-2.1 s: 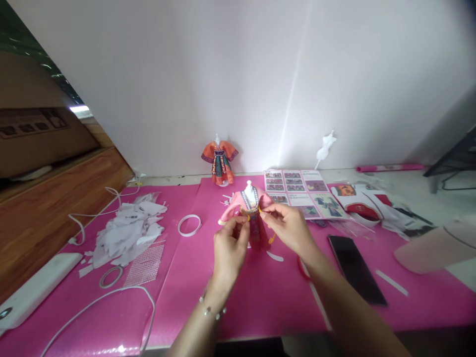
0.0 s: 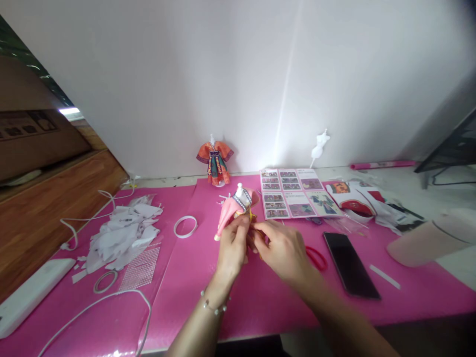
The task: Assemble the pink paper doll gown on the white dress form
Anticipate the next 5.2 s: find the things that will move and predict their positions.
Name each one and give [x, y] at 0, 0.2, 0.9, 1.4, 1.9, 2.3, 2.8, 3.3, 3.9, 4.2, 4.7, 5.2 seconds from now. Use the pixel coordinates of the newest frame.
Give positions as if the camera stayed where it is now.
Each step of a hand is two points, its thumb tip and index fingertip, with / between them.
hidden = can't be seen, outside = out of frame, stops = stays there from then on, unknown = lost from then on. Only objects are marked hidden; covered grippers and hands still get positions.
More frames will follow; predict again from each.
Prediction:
yellow ribbon: [250, 215] [250, 215] [249, 215] [244, 214] [244, 212] [243, 213] [243, 213] [242, 213] [239, 213] [239, 212] stops
left hand: [252, 218]/[257, 224] [256, 217]/[255, 227] [252, 218]/[253, 229] [241, 219]/[243, 230] [237, 216]/[237, 222] [235, 215]/[235, 220] [233, 216]/[234, 220] [231, 216]/[231, 218] [229, 211]/[227, 216] [228, 210]/[226, 215] [227, 209]/[226, 213] [226, 207]/[224, 212]
right hand: [258, 231]/[253, 236] [257, 233]/[255, 240] [258, 219]/[255, 224] [256, 216]/[253, 217] [254, 210]/[252, 213] [254, 209]/[253, 212] [253, 210]/[252, 212] [252, 210]/[253, 212] [251, 209]/[252, 211] [251, 207]/[251, 208] stops

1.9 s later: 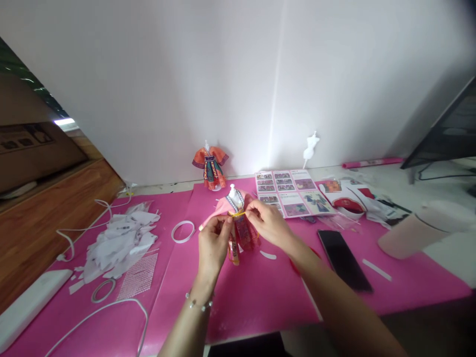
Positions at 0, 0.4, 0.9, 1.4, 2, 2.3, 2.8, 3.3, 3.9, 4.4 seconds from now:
left hand: [232, 218]/[232, 224] [230, 217]/[231, 222] [229, 218]/[229, 222] [226, 218]/[226, 220] [224, 213]/[222, 219] [224, 212]/[222, 218] [222, 211]/[221, 216] [221, 210]/[220, 215] [222, 208]/[220, 211] [222, 209]/[223, 205]

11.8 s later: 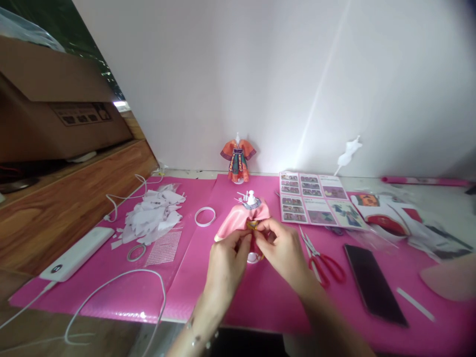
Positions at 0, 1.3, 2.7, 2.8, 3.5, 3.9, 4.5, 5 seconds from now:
left hand: [251, 236]/[255, 241] [254, 230]/[248, 236] stops
right hand: [259, 233]/[256, 234] [257, 237]/[254, 240] [255, 236]/[250, 241] [254, 235]/[251, 244] [252, 230]/[251, 238] [253, 231]/[253, 238] [253, 230]/[252, 236] [252, 230]/[255, 245]

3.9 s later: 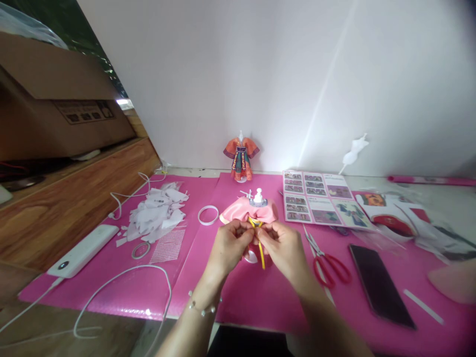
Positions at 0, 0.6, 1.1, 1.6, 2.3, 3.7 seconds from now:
left hand: [258, 229]/[254, 232] [259, 230]/[253, 234] [258, 231]/[253, 234] [259, 234]/[253, 234] [253, 240]/[255, 244] [258, 225]/[255, 234]

